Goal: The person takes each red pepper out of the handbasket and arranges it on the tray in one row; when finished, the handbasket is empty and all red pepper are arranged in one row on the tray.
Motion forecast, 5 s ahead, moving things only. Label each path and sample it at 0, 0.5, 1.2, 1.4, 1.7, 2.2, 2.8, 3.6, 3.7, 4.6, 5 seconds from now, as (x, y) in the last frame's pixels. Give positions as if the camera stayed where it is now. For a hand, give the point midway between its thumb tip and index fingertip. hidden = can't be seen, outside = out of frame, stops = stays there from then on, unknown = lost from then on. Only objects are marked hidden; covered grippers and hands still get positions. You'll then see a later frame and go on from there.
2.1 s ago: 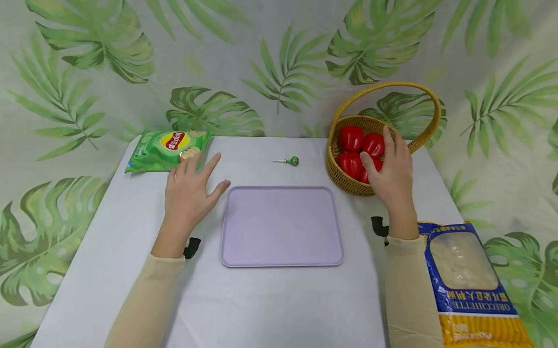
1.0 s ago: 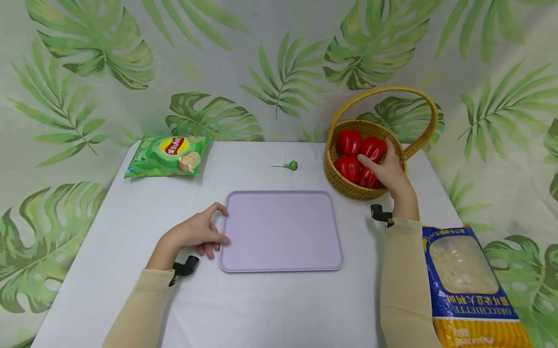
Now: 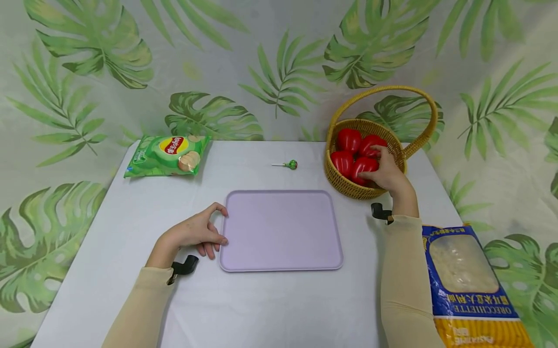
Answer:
red bell pepper: (364, 171) (364, 171) (367, 168) (372, 165) (372, 162) (353, 160) (307, 167) (250, 190) (247, 193) (238, 201) (236, 203)
right hand: (368, 160) (368, 161) (371, 162) (376, 159) (376, 154) (359, 154) (314, 160) (254, 183) (251, 186) (240, 194) (240, 194)

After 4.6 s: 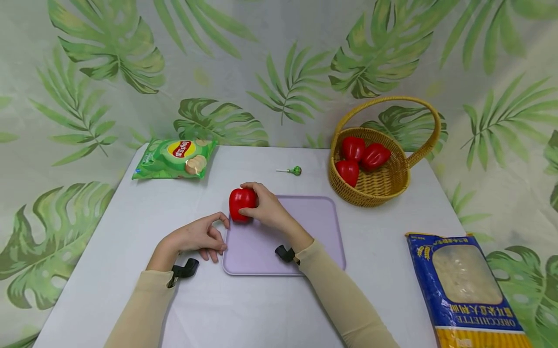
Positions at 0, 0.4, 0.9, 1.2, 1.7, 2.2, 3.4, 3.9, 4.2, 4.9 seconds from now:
right hand: (246, 198) (245, 198) (259, 183) (287, 166) (348, 147) (365, 150) (352, 164) stops

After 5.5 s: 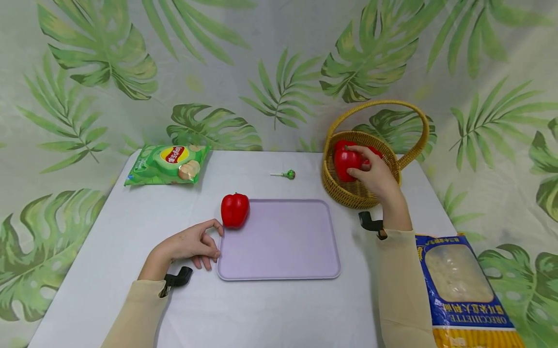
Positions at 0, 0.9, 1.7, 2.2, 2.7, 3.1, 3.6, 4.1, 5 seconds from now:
red bell pepper: (348, 165) (300, 181) (265, 208) stops
right hand: (351, 159) (307, 175) (271, 201) (267, 203) (265, 203) (273, 196) (325, 160) (370, 131) (375, 141)

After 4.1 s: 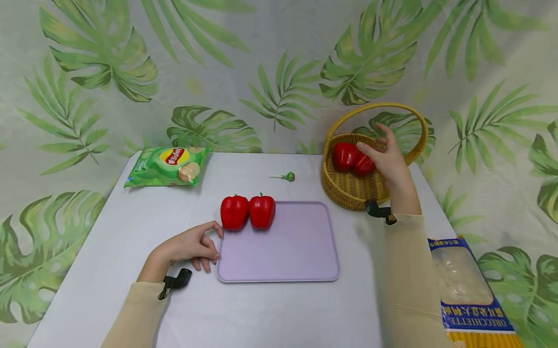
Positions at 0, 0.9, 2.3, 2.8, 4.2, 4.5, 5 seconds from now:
red bell pepper: (364, 163) (365, 163) (365, 162) (369, 159) (318, 182) (305, 195) (293, 206)
right hand: (369, 133) (374, 143) (371, 154) (372, 150) (325, 174) (311, 187) (296, 198)

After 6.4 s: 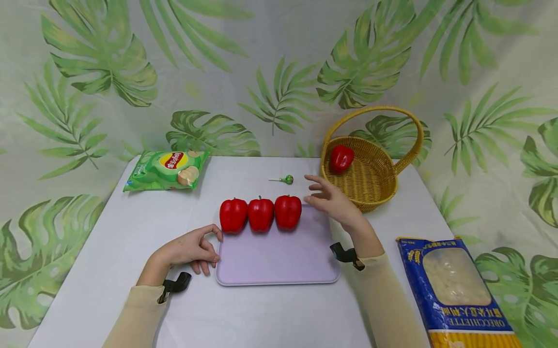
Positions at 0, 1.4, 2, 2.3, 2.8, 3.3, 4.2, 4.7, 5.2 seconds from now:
red bell pepper: (341, 159) (341, 159) (340, 159) (341, 159) (342, 157) (352, 150) (319, 198) (315, 208) hidden
right hand: (309, 187) (353, 143) (351, 148) (349, 150) (350, 150) (358, 142) (329, 190) (322, 201) unknown

